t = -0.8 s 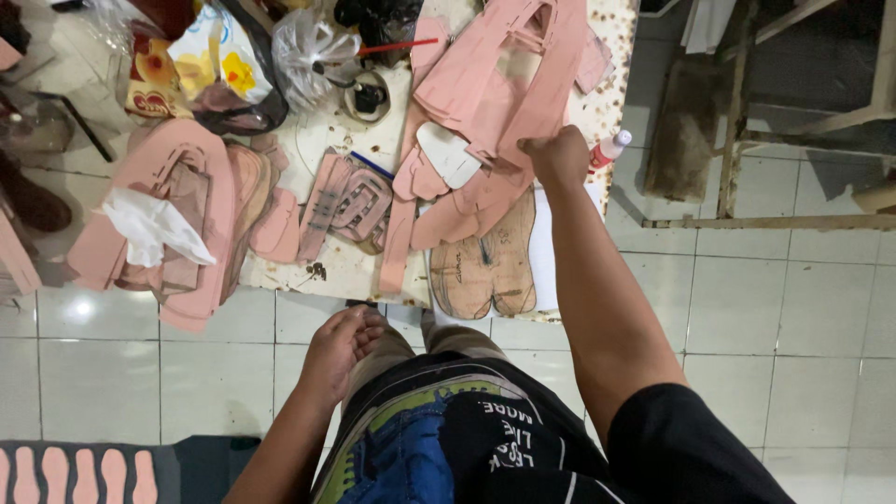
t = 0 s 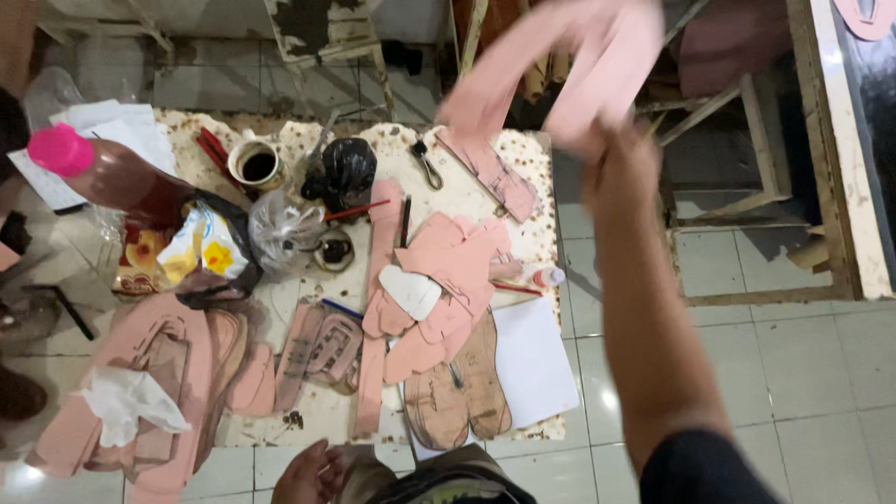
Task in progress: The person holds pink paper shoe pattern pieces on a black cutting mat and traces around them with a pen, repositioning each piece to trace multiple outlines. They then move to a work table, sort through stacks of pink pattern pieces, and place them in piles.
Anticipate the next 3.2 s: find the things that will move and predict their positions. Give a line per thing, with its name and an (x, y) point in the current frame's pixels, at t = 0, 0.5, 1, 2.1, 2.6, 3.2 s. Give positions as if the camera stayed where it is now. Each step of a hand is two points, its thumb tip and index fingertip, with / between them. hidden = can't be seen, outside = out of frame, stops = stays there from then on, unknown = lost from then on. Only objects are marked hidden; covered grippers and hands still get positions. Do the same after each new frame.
long pink paper strip: (377, 308) (377, 308) (377, 308) (377, 308) (366, 322) (368, 332)
left hand: (318, 432)/(328, 429) (331, 422)/(342, 423) (390, 378)/(378, 369) (415, 387)/(418, 375) (376, 393)/(366, 374) (386, 380)/(368, 361)
right hand: (604, 98)/(606, 112) (514, 153)/(488, 176) (486, 374)/(502, 359) (413, 345)/(416, 296) (380, 343)/(386, 285) (398, 299)/(392, 278)

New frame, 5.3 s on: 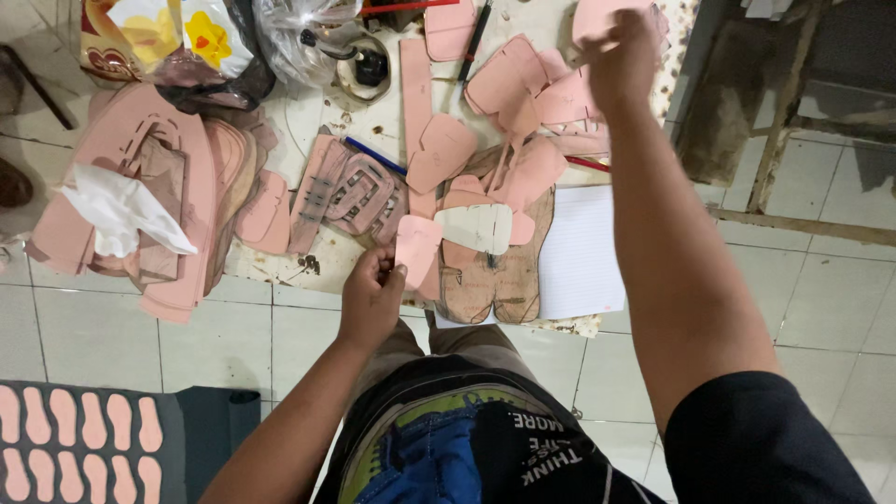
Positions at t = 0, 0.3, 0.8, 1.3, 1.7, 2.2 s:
wide curved pink pattern piece: (602, 20) (620, 40) stops
small pink tongue pattern piece: (417, 249) (418, 254) (413, 261) (413, 258) (421, 250) (425, 210)
rounded pink pattern pieces: (504, 77) (490, 86) (562, 29) (596, 25) (575, 56) (575, 56)
oblong pink pattern piece: (532, 171) (532, 171) (532, 171) (532, 171) (532, 171) (510, 176)
left hand: (414, 248)/(412, 234) (411, 255)/(411, 246) (408, 259)/(407, 247) (407, 257)/(405, 245) (411, 249)/(413, 237) (435, 190)/(420, 141)
right hand: outside (455, 87)/outside outside outside (515, 106)/(531, 82) (505, 145)/(507, 146)

